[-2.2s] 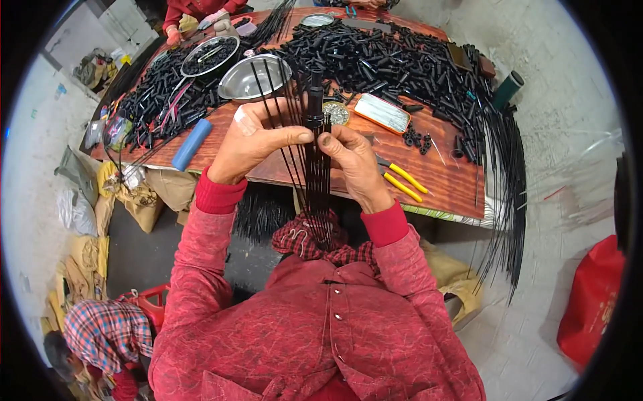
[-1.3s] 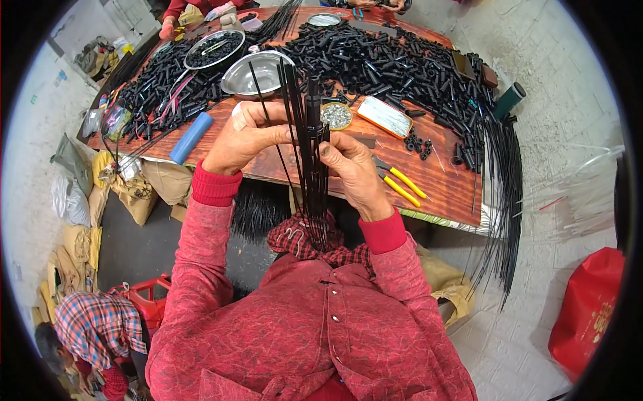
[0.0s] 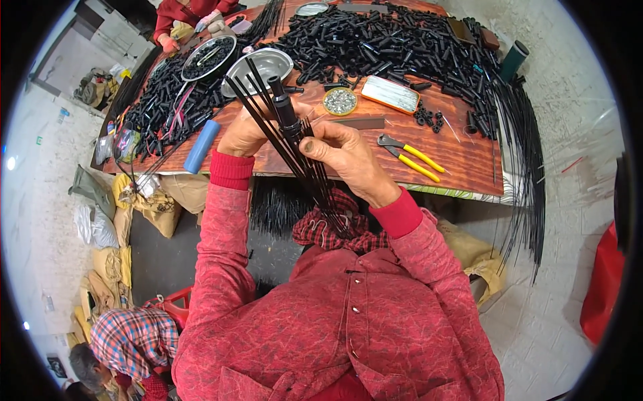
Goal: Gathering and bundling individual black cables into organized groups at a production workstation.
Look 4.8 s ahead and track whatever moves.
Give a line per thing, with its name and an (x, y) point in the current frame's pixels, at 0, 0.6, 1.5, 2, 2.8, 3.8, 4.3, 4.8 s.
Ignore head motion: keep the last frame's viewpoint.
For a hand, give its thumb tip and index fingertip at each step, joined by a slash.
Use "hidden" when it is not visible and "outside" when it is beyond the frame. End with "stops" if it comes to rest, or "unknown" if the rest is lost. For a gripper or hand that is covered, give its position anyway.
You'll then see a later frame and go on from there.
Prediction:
black umbrella rib bundle with hub: (296, 150) (299, 149) (306, 137) (302, 137) (304, 138) (298, 141) stops
left hand: (290, 126)/(301, 107) (297, 121)/(313, 95) (287, 111)/(293, 90) (298, 119)/(300, 101) (298, 115)/(302, 92) (289, 118)/(289, 97) stops
right hand: (303, 144)/(308, 153) (300, 145)/(306, 146) (307, 127)/(311, 127) (302, 130)/(309, 127) (302, 129)/(316, 129) (293, 137)/(312, 136) (299, 136)/(310, 134) (303, 140)/(313, 136)

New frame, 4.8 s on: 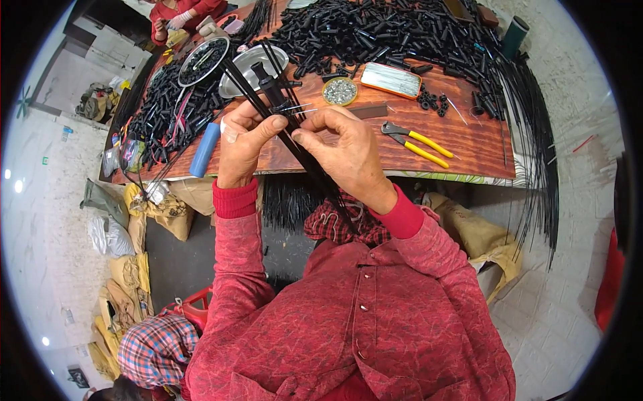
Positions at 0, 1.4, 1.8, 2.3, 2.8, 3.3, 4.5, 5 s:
black umbrella rib bundle with hub: (293, 138) (290, 137) (294, 136) (299, 134) stops
left hand: (282, 118)/(282, 95) (276, 129)/(278, 99) (281, 131)/(284, 101) (287, 126)/(289, 96) (294, 125)/(297, 96) (295, 125)/(297, 97) (292, 121)/(293, 93) (286, 119)/(291, 92)
right hand: (300, 136)/(311, 131) (310, 124)/(296, 114) (310, 125)/(305, 116) (303, 123)/(302, 112) (308, 122)/(309, 111) (310, 115)/(316, 99) (320, 111)/(309, 94) (424, 146)/(427, 134)

